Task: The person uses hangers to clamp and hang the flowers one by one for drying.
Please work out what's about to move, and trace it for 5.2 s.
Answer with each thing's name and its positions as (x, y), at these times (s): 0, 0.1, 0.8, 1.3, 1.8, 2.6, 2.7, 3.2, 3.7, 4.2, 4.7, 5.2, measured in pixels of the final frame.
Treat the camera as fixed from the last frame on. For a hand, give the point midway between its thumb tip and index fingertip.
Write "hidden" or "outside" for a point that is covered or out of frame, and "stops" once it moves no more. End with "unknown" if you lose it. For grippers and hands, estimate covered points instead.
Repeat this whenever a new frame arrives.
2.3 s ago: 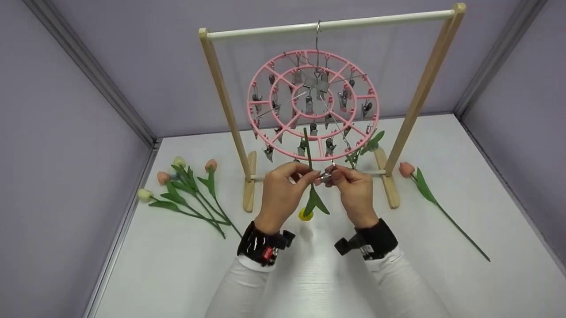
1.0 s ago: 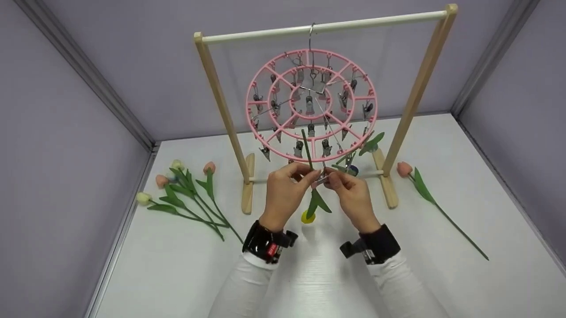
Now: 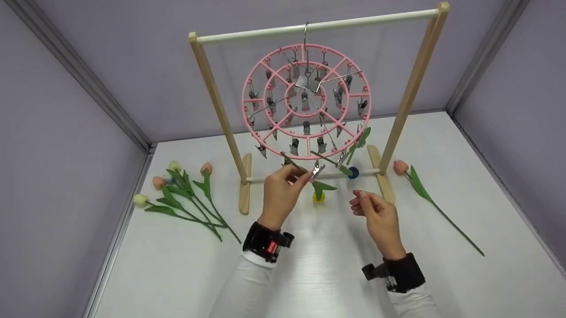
pink tulip: (433, 202) (433, 202) (433, 202) (433, 202) (433, 202) (433, 202) (438, 205) (436, 204) (445, 213) (398, 238) (359, 237) (333, 231)
left hand: (310, 172) (310, 173) (313, 176) (307, 188) (299, 224) (336, 273) (335, 274) (330, 272) (327, 267) (342, 260) (337, 239) (329, 232)
right hand: (357, 192) (359, 193) (369, 201) (379, 208) (396, 218) (447, 214) (446, 214) (453, 219) (465, 225) (417, 245) (377, 242) (347, 232)

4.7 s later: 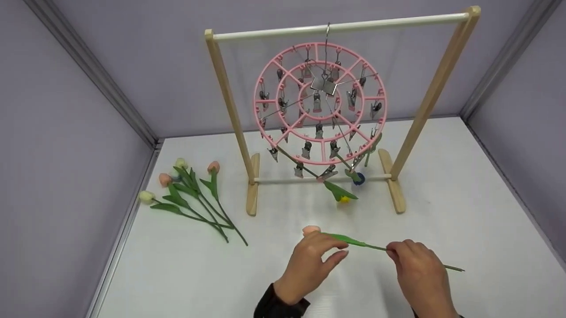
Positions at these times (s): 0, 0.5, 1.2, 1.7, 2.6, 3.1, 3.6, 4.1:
pink tulip: (371, 246) (344, 241) (323, 235) (324, 239) (333, 235) (339, 236) stops
left hand: (348, 248) (340, 240) (328, 233) (329, 236) (277, 174) (273, 141) (279, 149) (294, 167)
right hand: (388, 251) (358, 240) (338, 249) (326, 241) (332, 236) (337, 236) stops

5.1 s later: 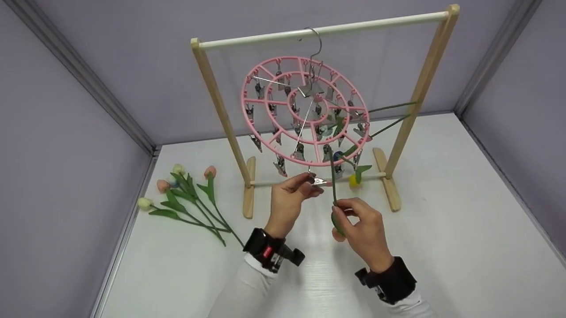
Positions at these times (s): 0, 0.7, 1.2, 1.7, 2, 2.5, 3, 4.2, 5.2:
pink tulip: (335, 200) (330, 192) (328, 188) (327, 187) (328, 188) (327, 186) (323, 187) (317, 181) (290, 177)
left hand: (313, 176) (310, 180) (311, 182) (311, 181) (313, 179) (316, 170) (314, 169) (299, 174) (252, 195)
right hand: (334, 205) (329, 197) (327, 193) (326, 192) (326, 193) (338, 198) (346, 202) (355, 212) (356, 222)

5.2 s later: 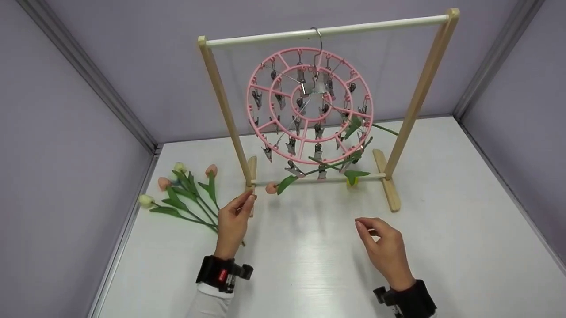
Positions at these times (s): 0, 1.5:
left hand: (254, 192) (227, 214)

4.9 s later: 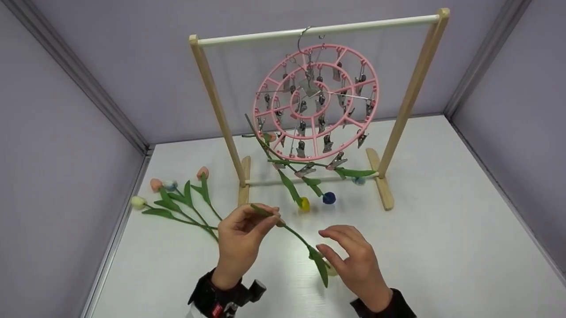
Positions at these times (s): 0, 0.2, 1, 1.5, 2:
cream tulip: (296, 234) (311, 231) (333, 234) (328, 228) (328, 222)
left hand: (274, 214) (288, 212) (330, 222) (329, 222) (329, 214)
right hand: (318, 238) (324, 241) (334, 239) (369, 140) (356, 144)

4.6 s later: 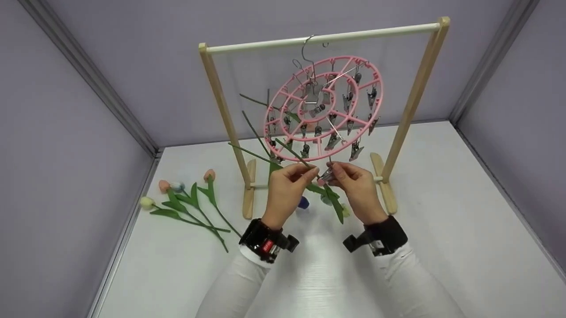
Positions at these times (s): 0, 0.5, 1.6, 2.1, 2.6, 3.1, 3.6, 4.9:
light blue tulip: (198, 208) (198, 208) (198, 208) (198, 208) (198, 208) (195, 205) (197, 201) (199, 192)
left hand: (318, 168) (314, 167) (298, 189) (255, 229) (214, 220) (210, 213) (210, 209) (220, 195)
right hand: (330, 164) (330, 163) (349, 177) (362, 222) (352, 246) (353, 247) (354, 247) (342, 246)

